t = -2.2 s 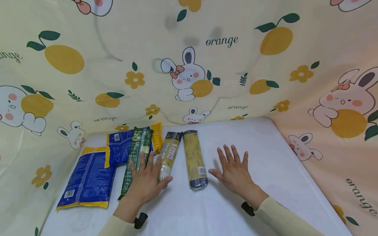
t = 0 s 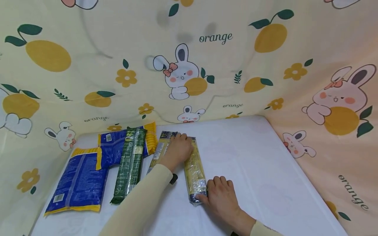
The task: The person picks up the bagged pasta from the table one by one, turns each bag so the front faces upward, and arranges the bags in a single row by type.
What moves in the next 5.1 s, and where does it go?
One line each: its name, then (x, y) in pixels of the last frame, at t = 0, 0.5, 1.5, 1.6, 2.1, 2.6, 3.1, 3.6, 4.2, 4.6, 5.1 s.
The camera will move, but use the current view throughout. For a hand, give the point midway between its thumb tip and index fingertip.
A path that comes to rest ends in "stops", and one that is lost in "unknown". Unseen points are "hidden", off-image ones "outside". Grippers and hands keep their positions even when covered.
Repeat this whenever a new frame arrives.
yellow La Sicilia spaghetti bag with navy label: (194, 169) (194, 170) (195, 158) (195, 157) (193, 156) (195, 154) (194, 153) (194, 152) (191, 153) (188, 155) (187, 156)
left hand: (195, 143) (199, 140) (197, 124) (196, 123) (197, 123) (199, 120) (199, 120) (196, 119) (192, 119) (185, 119) (182, 120)
right hand: (207, 194) (208, 195) (209, 185) (208, 183) (206, 182) (207, 179) (205, 178) (203, 181) (204, 178) (203, 180) (199, 181)

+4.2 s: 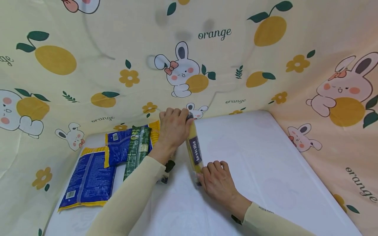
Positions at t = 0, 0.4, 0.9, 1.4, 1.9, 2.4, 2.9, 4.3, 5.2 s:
yellow La Sicilia spaghetti bag with navy label: (194, 149) (191, 151) (190, 152) (189, 154) (187, 155) (187, 155) (200, 149) (224, 155) (222, 151)
left hand: (194, 116) (187, 116) (185, 117) (183, 120) (183, 121) (183, 120) (193, 115) (218, 133) (226, 156)
right hand: (207, 174) (207, 176) (203, 177) (202, 177) (203, 178) (203, 178) (217, 173) (241, 172) (228, 167)

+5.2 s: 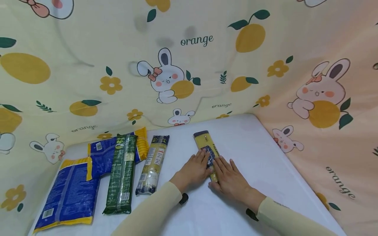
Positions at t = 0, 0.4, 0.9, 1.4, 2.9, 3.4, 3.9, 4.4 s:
yellow La Sicilia spaghetti bag with navy label: (209, 156) (211, 154) (216, 149) (224, 143) (229, 140) (231, 144) stops
clear spaghetti bag with dark ends: (152, 164) (152, 164) (152, 164) (154, 159) (170, 164) (176, 176) (179, 181) (179, 182)
left hand: (214, 160) (216, 160) (216, 157) (185, 154) (176, 160) (181, 172) (183, 173) (178, 155)
right hand: (216, 171) (217, 170) (223, 161) (233, 154) (239, 150) (238, 151) (204, 178) (198, 199)

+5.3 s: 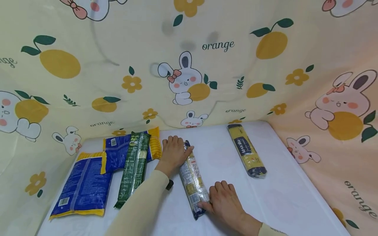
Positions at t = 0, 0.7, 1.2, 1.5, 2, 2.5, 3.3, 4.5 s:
clear spaghetti bag with dark ends: (193, 180) (192, 160) (194, 156) (196, 151) (192, 156) (190, 155) (188, 158) (204, 166)
left hand: (189, 146) (194, 131) (197, 126) (200, 122) (193, 122) (192, 125) (183, 129) (200, 135)
right hand: (209, 202) (205, 188) (204, 183) (204, 177) (205, 182) (202, 185) (203, 185) (218, 193)

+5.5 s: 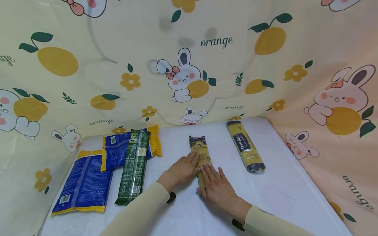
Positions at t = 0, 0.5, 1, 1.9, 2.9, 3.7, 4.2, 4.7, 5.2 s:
clear spaghetti bag with dark ends: (203, 163) (209, 157) (212, 153) (224, 146) stops
green spaghetti bag: (132, 166) (132, 166) (132, 166) (132, 166) (135, 166) (162, 172) (172, 171) (172, 171) (192, 172)
left hand: (203, 161) (211, 156) (214, 153) (184, 155) (144, 158) (175, 163) (184, 160) (178, 162) (197, 164)
right hand: (204, 177) (213, 170) (218, 162) (230, 154) stops

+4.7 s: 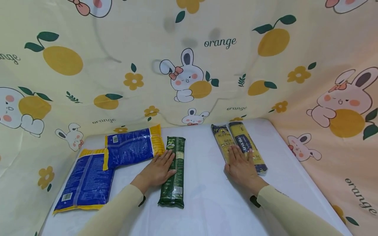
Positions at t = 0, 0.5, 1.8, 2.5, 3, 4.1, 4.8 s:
green spaghetti bag: (174, 171) (194, 172) (197, 176) (197, 177) (197, 172) (193, 161) (193, 155)
left hand: (179, 162) (198, 164) (198, 143) (198, 143) (197, 134) (197, 124) (196, 118)
right hand: (232, 155) (231, 155) (215, 202) (214, 202) (214, 201) (208, 188) (206, 181)

